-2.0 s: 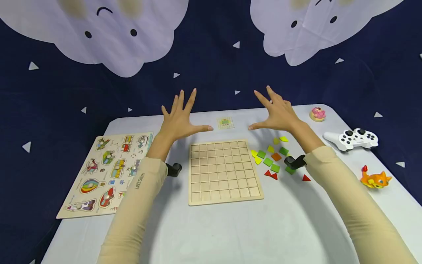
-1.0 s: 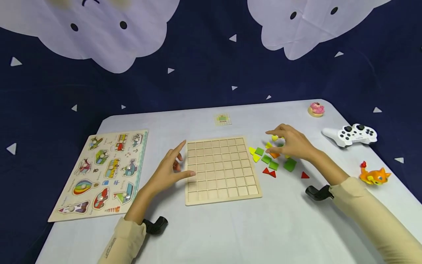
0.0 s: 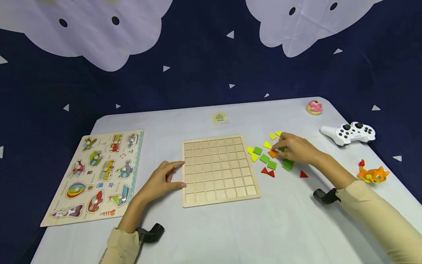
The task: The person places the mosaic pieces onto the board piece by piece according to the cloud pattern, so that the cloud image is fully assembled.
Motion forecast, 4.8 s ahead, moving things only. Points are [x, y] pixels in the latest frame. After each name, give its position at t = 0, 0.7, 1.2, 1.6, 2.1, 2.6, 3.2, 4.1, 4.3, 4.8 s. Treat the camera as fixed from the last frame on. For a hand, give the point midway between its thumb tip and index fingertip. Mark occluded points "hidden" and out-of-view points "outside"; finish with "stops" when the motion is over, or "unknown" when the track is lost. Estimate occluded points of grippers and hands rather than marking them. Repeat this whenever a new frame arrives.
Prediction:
orange square mosaic tile: [272, 154] [272, 154] [266, 151] [251, 150] [237, 151] [225, 152] [217, 151] stops
right hand: [275, 155] [276, 157] [270, 153] [255, 152] [239, 153] [228, 154] [220, 154] [216, 152] [216, 152] [233, 144]

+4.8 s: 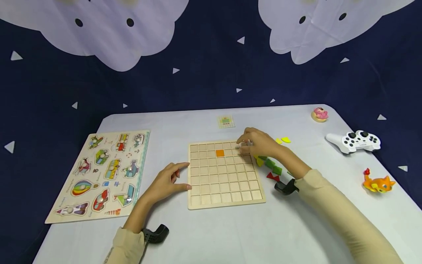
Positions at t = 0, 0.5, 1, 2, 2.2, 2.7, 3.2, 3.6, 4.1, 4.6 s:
yellow quarter-circle mosaic tile: [256, 154] [256, 154] [256, 154] [257, 156] [257, 156] [258, 155] [254, 152] [238, 151] [221, 152] [213, 153]
right hand: [239, 147] [267, 150] [259, 152] [258, 157] [259, 157] [261, 158] [258, 154] [241, 153] [225, 154] [217, 155]

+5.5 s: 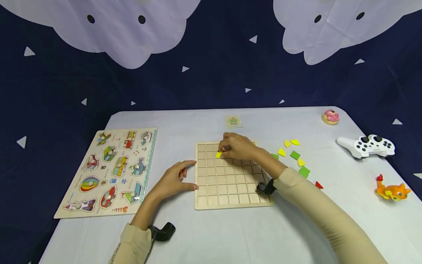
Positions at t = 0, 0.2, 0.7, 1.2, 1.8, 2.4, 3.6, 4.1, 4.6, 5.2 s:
yellow quarter-circle mosaic tile: [268, 166] [268, 166] [268, 166] [268, 166] [268, 166] [268, 168] [269, 166] [266, 163] [245, 160] [224, 160]
right hand: [220, 156] [220, 156] [238, 152] [264, 159] [270, 166] [271, 169] [273, 169] [270, 165] [249, 162] [227, 161]

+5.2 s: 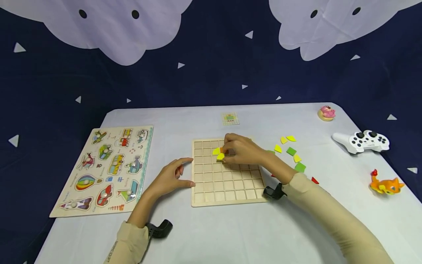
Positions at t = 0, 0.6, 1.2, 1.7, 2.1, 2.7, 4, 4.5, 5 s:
yellow quarter-circle mosaic tile: [220, 157] [208, 159] stops
yellow quarter-circle mosaic tile: [278, 148] [278, 148] [278, 148] [278, 148] [278, 148] [278, 148] [279, 152] [277, 150] [251, 155]
right hand: [224, 158] [211, 160] [211, 161] [222, 157] [255, 154] [280, 148] [284, 153] [280, 153] [254, 157]

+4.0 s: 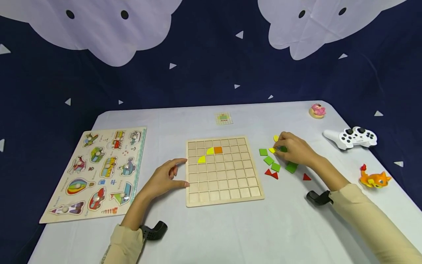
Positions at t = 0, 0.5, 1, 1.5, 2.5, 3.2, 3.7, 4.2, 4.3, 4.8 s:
yellow quarter-circle mosaic tile: [272, 150] [270, 148] [244, 154] [220, 162] [201, 166] stops
right hand: [276, 151] [273, 151] [247, 156] [224, 165] [205, 170] [206, 165] [240, 145] [276, 136] [279, 137] [281, 141]

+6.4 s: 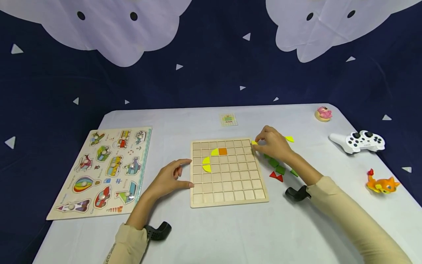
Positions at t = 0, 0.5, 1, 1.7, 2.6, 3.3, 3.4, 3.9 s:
yellow quarter-circle mosaic tile: [255, 143] [240, 147] [233, 149] stops
right hand: [255, 146] [241, 150] [233, 152] [232, 153] [266, 143] [299, 157] stops

